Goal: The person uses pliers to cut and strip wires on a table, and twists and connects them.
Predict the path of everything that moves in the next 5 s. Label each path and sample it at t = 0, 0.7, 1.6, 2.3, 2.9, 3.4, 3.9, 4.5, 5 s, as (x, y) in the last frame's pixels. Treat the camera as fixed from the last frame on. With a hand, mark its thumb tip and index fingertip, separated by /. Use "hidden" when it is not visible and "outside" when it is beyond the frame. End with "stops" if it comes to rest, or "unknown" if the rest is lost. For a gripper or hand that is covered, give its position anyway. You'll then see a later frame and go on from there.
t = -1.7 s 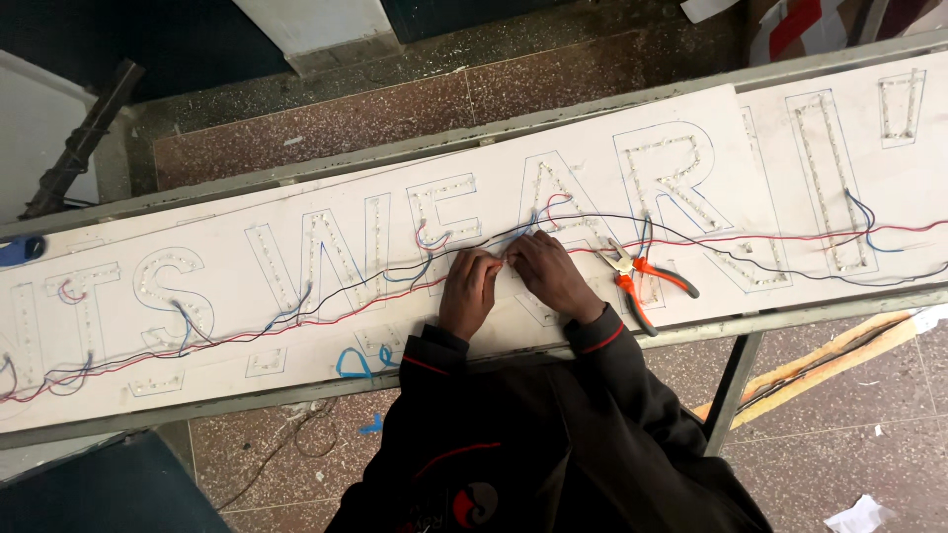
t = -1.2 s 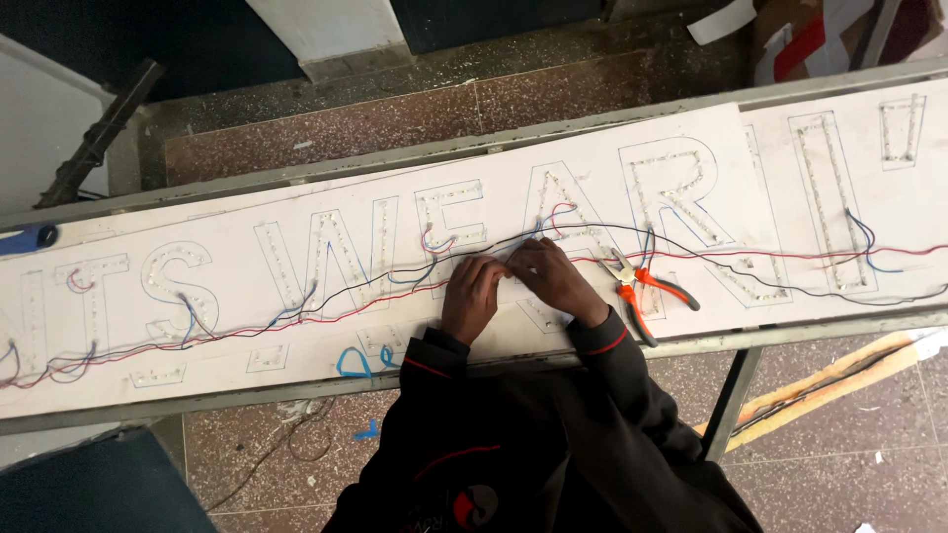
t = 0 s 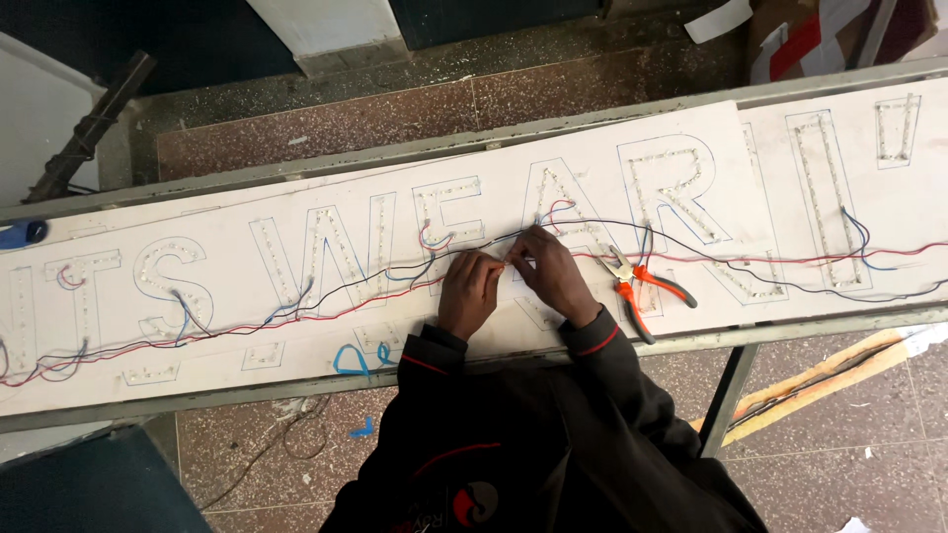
right hand: (510, 258)/(516, 257) (517, 261)/(518, 268) (511, 280)/(514, 274) (506, 271)/(509, 274) (509, 264)/(510, 263) (507, 270)/(506, 255) (506, 274)/(502, 262) (513, 272)/(532, 278) (522, 257)/(520, 253)

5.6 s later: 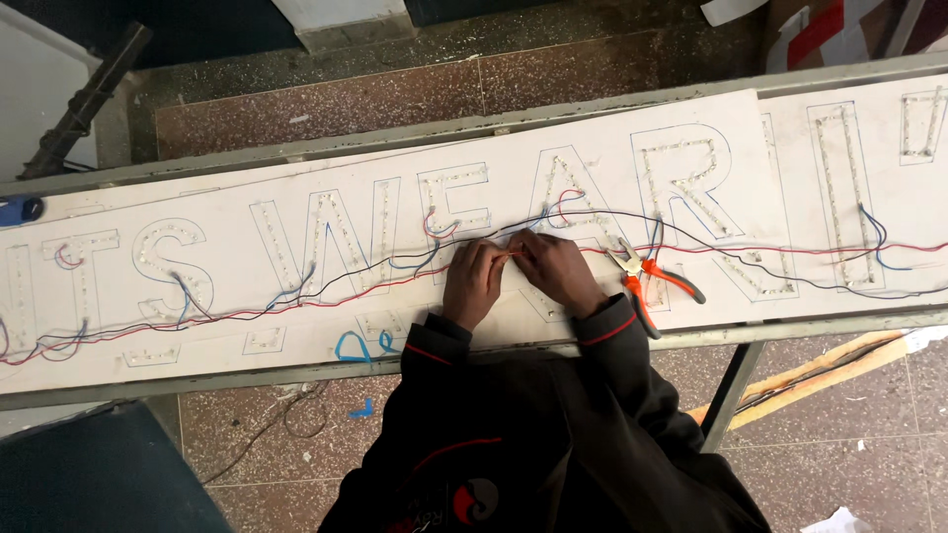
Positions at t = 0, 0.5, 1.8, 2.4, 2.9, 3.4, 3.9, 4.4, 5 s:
right hand: (513, 257)/(516, 249) (516, 252)/(517, 239) (510, 258)/(517, 252) (526, 251)/(518, 270) (516, 248)/(522, 248) (516, 259)/(520, 259) (519, 255)/(518, 257) (516, 261)/(520, 259) (515, 260)/(516, 252)

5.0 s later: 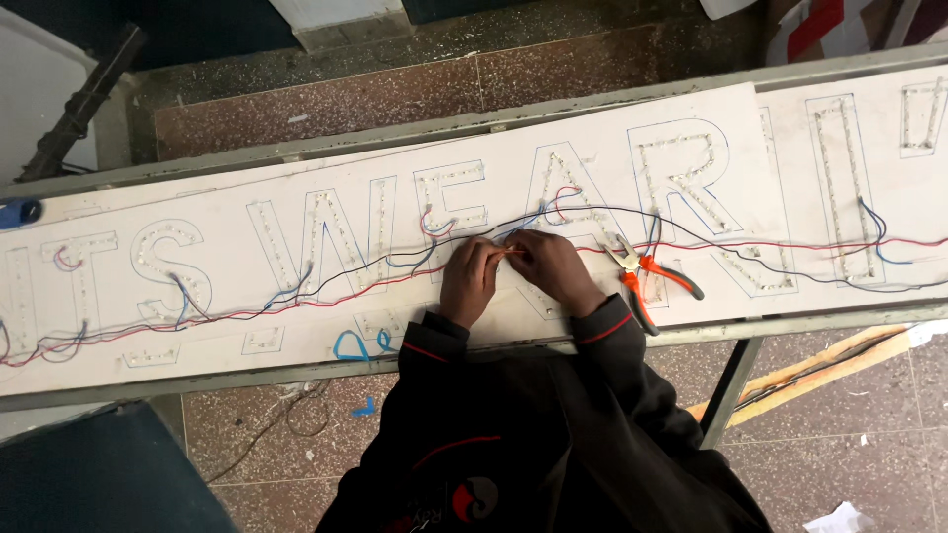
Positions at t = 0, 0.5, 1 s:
left hand: (504, 251)/(502, 251) (504, 255)/(504, 254) (511, 266)/(510, 268)

